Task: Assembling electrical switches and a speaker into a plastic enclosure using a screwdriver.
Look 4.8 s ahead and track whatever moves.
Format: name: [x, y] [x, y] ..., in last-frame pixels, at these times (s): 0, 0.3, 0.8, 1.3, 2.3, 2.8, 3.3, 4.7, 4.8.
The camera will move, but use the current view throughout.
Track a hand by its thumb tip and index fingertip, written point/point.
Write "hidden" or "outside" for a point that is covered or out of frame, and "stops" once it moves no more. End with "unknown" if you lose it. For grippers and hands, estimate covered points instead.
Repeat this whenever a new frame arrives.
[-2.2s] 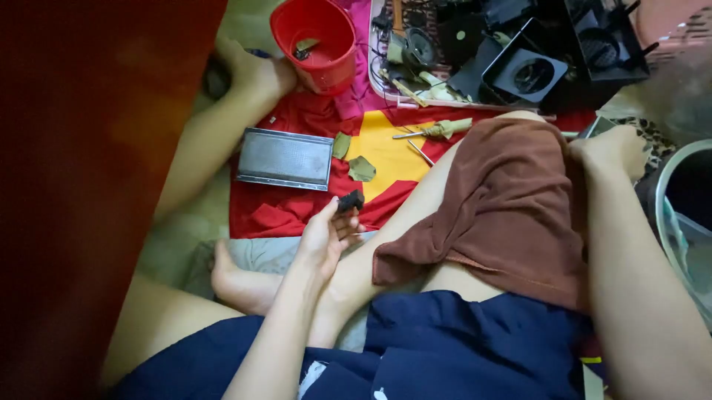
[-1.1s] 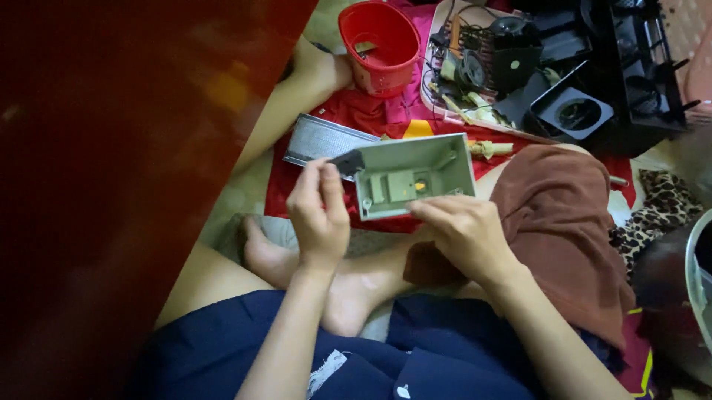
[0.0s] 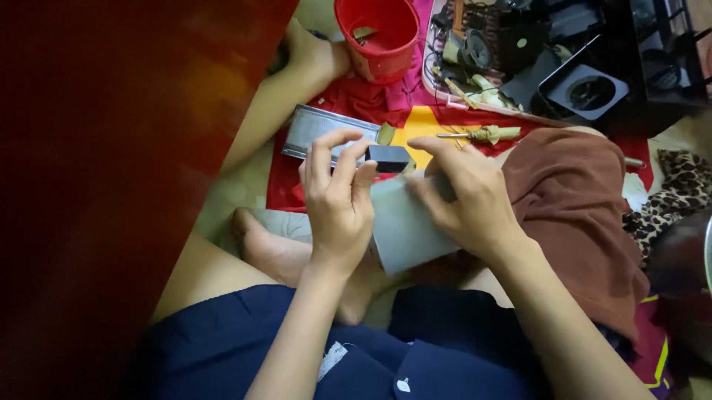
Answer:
grey plastic speaker enclosure: [409, 222] [410, 231] [401, 201] [368, 188] [366, 181] [364, 178] [433, 179] [392, 209] [384, 201]
black and red terminal switch: [386, 158] [401, 170] [480, 101] [464, 155] [456, 154] [442, 155] hidden [475, 150] [464, 156]
left hand: [376, 158]/[379, 147] [391, 157]/[391, 175] [318, 169]/[337, 200] [293, 181]/[320, 186] [302, 175]/[326, 174] [306, 175]/[327, 173] [380, 203]/[387, 204] [320, 182]/[331, 183] [310, 180]/[325, 181]
right hand: [412, 175]/[411, 139] [395, 185]/[397, 160] [500, 92]/[471, 100] [471, 157]/[461, 157] [460, 164]/[456, 129] [453, 166]/[434, 149] [481, 165]/[474, 159] [491, 151]/[474, 159] [478, 157]/[466, 164]

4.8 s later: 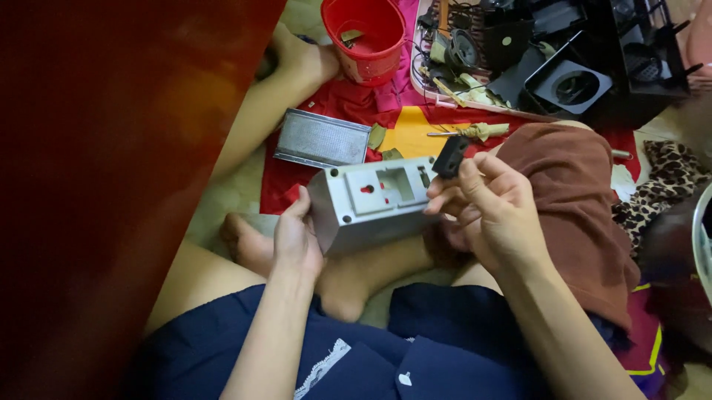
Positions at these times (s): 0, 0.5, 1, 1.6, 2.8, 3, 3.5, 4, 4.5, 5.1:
grey plastic speaker enclosure: [376, 204] [366, 201] [369, 203] [364, 205] [381, 197] [383, 183] [412, 164] [414, 176] [338, 157] [302, 180]
black and red terminal switch: [451, 157] [395, 187] [394, 193] [392, 194] [383, 191] [375, 180] [401, 136] [401, 149] hidden hidden
left hand: [302, 185]/[317, 186] [295, 180]/[311, 182] [294, 182]/[309, 187] [289, 183]/[305, 187] [303, 179]/[321, 174] [303, 180]/[295, 174] [396, 192]/[403, 144] [387, 202]/[405, 153] [368, 192]/[306, 153] [281, 187]/[288, 185]
right hand: [464, 157]/[453, 164] [413, 179]/[400, 192] [408, 193]/[405, 202] [396, 198]/[410, 195] [431, 167]/[422, 162] [426, 161]/[427, 159] [458, 132]/[451, 145] [453, 137]/[448, 161] [479, 134]/[454, 160] [381, 60]/[382, 92]

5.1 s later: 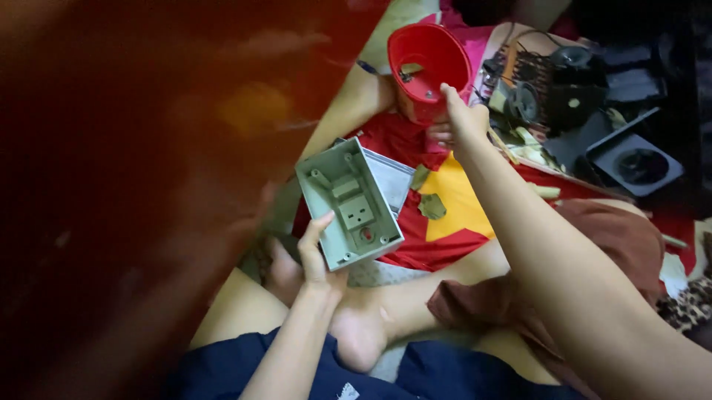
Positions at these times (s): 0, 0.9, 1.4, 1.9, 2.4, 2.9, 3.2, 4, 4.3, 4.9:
grey plastic speaker enclosure: [349, 204] [338, 192] [340, 188] [336, 194] stops
red plastic tub: [429, 71] [457, 199] [463, 186] [454, 196] stops
small tan circuit board piece: [412, 69] [412, 69] [412, 69] [437, 217] [462, 200] [459, 199] [461, 198] hidden hidden hidden
left hand: [329, 212]/[333, 206] [316, 203]/[328, 190] [317, 207]/[307, 214] [330, 206]/[316, 209] [330, 204]/[318, 212] [331, 204]/[317, 208] [332, 202]/[319, 205] [332, 203]/[318, 211] [334, 206]/[319, 209] [330, 208]/[316, 207]
right hand: [446, 88]/[439, 118] [532, 223]/[522, 226] [509, 205]/[530, 170] [440, 227]/[442, 219] [472, 216]/[465, 204] [473, 224]/[463, 217] [471, 222]/[463, 219] [431, 227]/[430, 225] [432, 230]/[434, 227] [437, 232]/[440, 226]

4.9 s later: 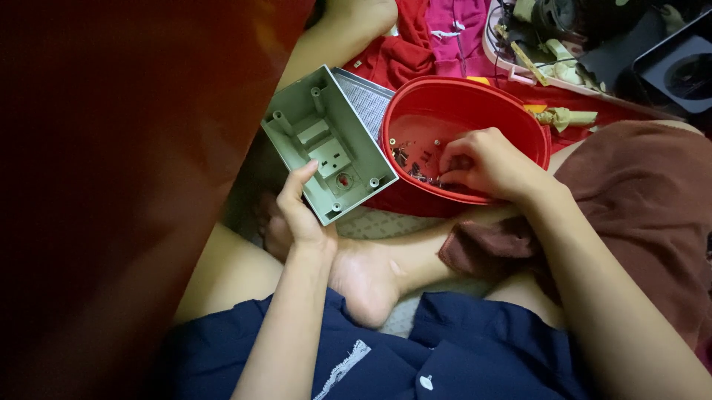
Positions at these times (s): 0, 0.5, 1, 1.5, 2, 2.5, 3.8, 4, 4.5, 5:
grey plastic speaker enclosure: [329, 144] [327, 144] [332, 147] [332, 154] [330, 154] [328, 153] [385, 182] [414, 186] [440, 181] [442, 180]
small metal screw: hidden [434, 181] [450, 176] [460, 202] [467, 214] [468, 216] [556, 113] [564, 156] [579, 189] [567, 192]
left hand: [323, 160]/[309, 160] [321, 160]/[306, 163] [322, 161]/[311, 155] [311, 166]/[315, 159] [308, 165]/[312, 159] [309, 165]/[309, 158] [376, 201]/[374, 182] [399, 205]/[400, 184] [417, 187]/[424, 173] [412, 181]/[426, 169]
right hand: [443, 181]/[446, 175] [438, 185]/[438, 180] [454, 183]/[454, 174] [465, 211]/[466, 207] [468, 207]/[466, 198] [470, 224]/[472, 210] [563, 130]/[557, 119] [573, 165]/[567, 146] [584, 191]/[593, 172] [568, 199]/[577, 190]

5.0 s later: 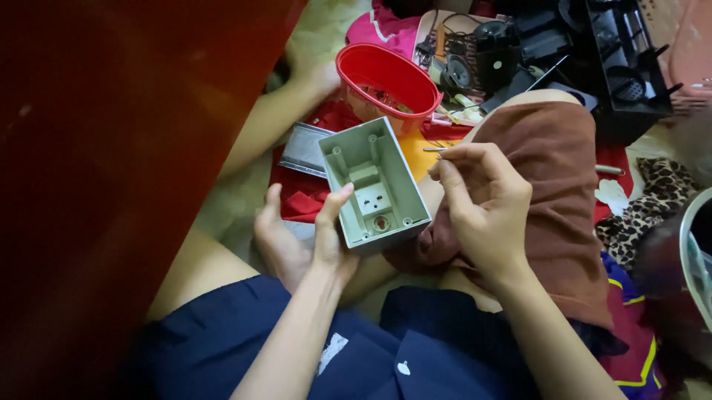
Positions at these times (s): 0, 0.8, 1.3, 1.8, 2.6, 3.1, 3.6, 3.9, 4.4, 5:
grey plastic speaker enclosure: [374, 183] [373, 190] [365, 192] [361, 195] [369, 198] [371, 199] [373, 199] [381, 189] stops
small metal screw: [438, 157] [398, 172] hidden hidden hidden hidden hidden hidden hidden hidden
left hand: [348, 182]/[363, 181] [367, 194]/[371, 213] [374, 201]/[364, 227] [369, 206]/[363, 221] [377, 208]/[366, 228] [378, 208]/[368, 223] [380, 208]/[371, 222] [374, 198]/[368, 210] [375, 196]/[374, 207] [370, 200]/[370, 198]
right hand: [441, 161]/[443, 153] [403, 176]/[400, 172] [386, 177]/[378, 184] [368, 201]/[374, 207] [382, 206]/[380, 202] [383, 206]/[387, 208] [381, 204]/[382, 205] [405, 165]/[402, 170] [417, 192]/[401, 194] [394, 199]/[400, 174]

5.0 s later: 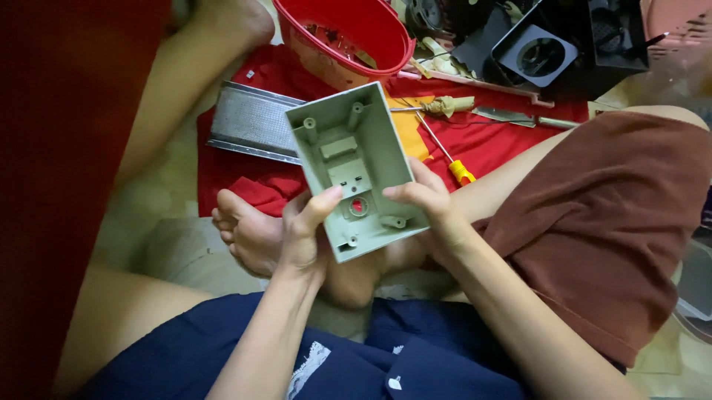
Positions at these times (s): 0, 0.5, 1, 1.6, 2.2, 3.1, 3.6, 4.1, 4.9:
grey plastic speaker enclosure: [357, 171] [350, 170] [295, 143] [277, 149] [270, 155] [278, 161] [274, 157] [294, 163] [303, 161]
yellow-handled screwdriver: [454, 164] [454, 164] [436, 123] [394, 266] [371, 255] [369, 242] [378, 254] [380, 247] [389, 257]
left hand: [344, 188]/[342, 180] [342, 193]/[336, 182] [293, 174]/[288, 165] [299, 196]/[247, 149] [295, 202]/[241, 153] [322, 203]/[237, 153] [313, 195]/[238, 151] [330, 209]/[242, 147] [331, 211]/[250, 144]
right hand: [374, 188]/[378, 150] [415, 161]/[432, 130] [435, 146]/[452, 131] [403, 227]/[391, 189] [390, 223]/[376, 189] [376, 209]/[367, 199] [383, 226]/[370, 202] [379, 254]/[390, 217] [392, 211]/[395, 221]

